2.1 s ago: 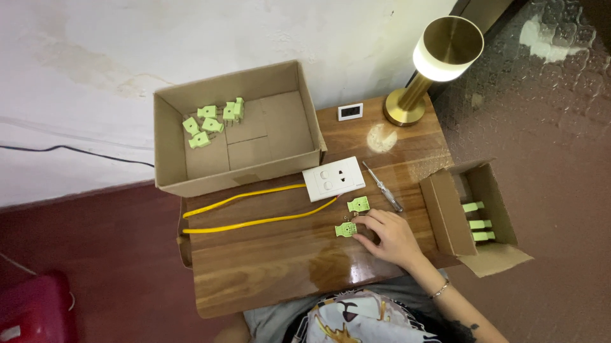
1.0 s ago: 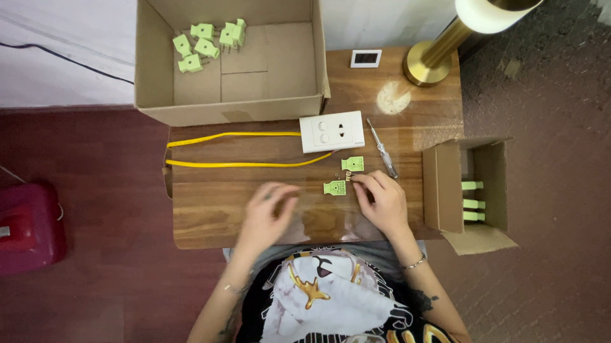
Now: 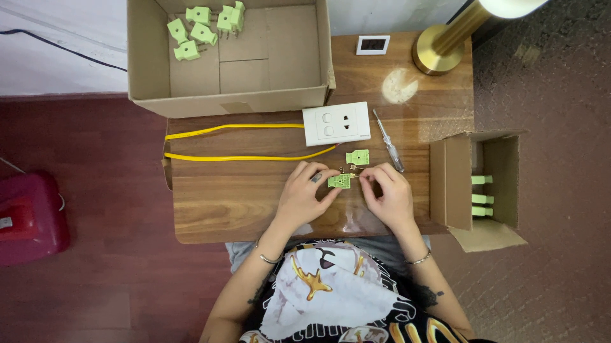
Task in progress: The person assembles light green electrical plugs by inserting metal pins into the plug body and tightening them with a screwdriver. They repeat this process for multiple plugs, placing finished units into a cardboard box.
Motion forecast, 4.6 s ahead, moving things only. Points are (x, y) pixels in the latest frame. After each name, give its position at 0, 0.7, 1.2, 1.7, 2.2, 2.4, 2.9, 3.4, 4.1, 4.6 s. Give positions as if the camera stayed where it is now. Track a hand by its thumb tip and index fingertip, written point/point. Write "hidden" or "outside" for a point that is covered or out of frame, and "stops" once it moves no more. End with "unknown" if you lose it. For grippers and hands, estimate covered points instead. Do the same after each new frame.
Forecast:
metal plug pin: (354, 167) (354, 167) (356, 168) (352, 175) (352, 178) (352, 179) hidden hidden (354, 179) (354, 179)
right hand: (362, 179)/(361, 177) (355, 186)/(354, 184) (366, 173)/(365, 171) (361, 177)/(359, 176) (357, 179)/(356, 178) (357, 178)/(355, 177) (351, 184)/(350, 180) (351, 185)/(349, 180) (365, 170)/(359, 161) (364, 168)/(362, 157)

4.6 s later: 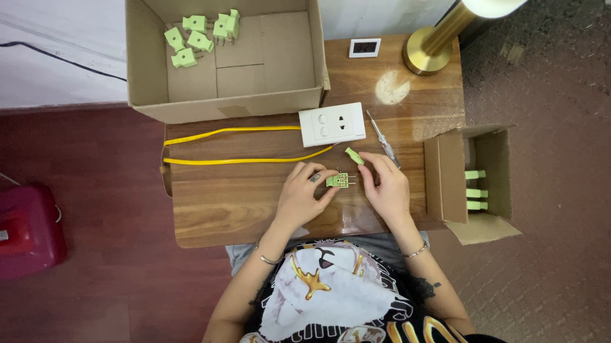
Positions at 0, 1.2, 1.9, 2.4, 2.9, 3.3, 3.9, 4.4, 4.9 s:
light green plug cover: (354, 156) (356, 160) (343, 177) (339, 179) stops
right hand: (361, 166)/(358, 156) (358, 170)/(363, 154) (347, 186)/(346, 169) (343, 189)/(342, 173) stops

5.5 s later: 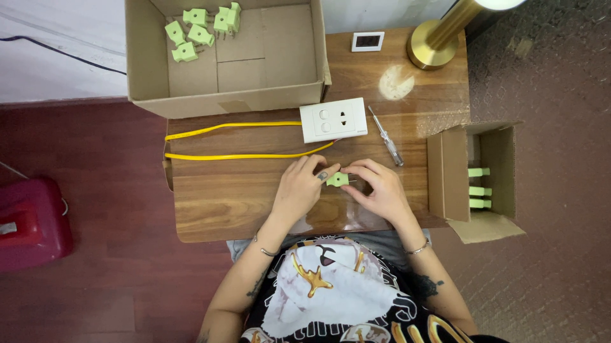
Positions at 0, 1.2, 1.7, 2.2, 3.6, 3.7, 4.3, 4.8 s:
light green plug body: (338, 179) (337, 179) (341, 179) (342, 179) (336, 164) (332, 160) stops
light green plug cover: (338, 179) (337, 179) (341, 179) (342, 179) (336, 164) (332, 160) stops
left hand: (323, 174)/(329, 175) (324, 171)/(323, 168) (335, 181)/(334, 178) (337, 183)/(336, 179) (328, 170)/(331, 160) (324, 165)/(328, 155) stops
right hand: (344, 186)/(344, 173) (343, 186)/(343, 172) (343, 186)/(343, 172) (344, 185)/(343, 172) (355, 170)/(352, 164) (352, 171)/(348, 167) (347, 168)/(345, 169) (349, 165)/(346, 167)

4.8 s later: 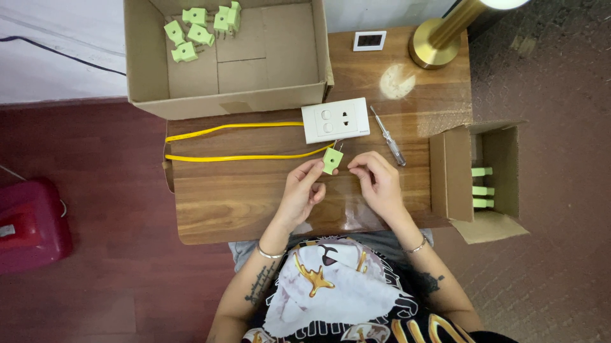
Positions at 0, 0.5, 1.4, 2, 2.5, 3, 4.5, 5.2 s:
clear-handled screwdriver: (388, 137) (388, 137) (388, 137) (393, 146) (379, 186) (370, 186) stops
small metal screw: (349, 170) (337, 164) stops
right hand: (351, 165)/(349, 167) (341, 162)/(340, 163) (383, 155)/(385, 149) (394, 154)/(399, 151) (383, 195)/(383, 187) (377, 197)/(374, 189) (372, 190)/(374, 188) (372, 188)/(374, 186)

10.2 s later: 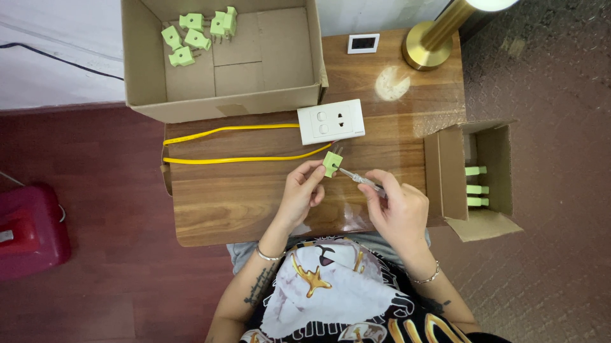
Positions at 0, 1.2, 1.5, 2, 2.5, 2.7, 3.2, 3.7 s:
clear-handled screwdriver: (363, 181) (365, 179) (366, 181) (361, 184) (361, 184) (361, 184) (362, 183) (376, 178)
right hand: (364, 187)/(368, 178) (368, 186)/(381, 190) (371, 189)/(371, 183) (365, 191)/(369, 188) (364, 188)/(373, 191) (362, 186)/(372, 191) (363, 184)/(374, 192) (378, 177)/(383, 176)

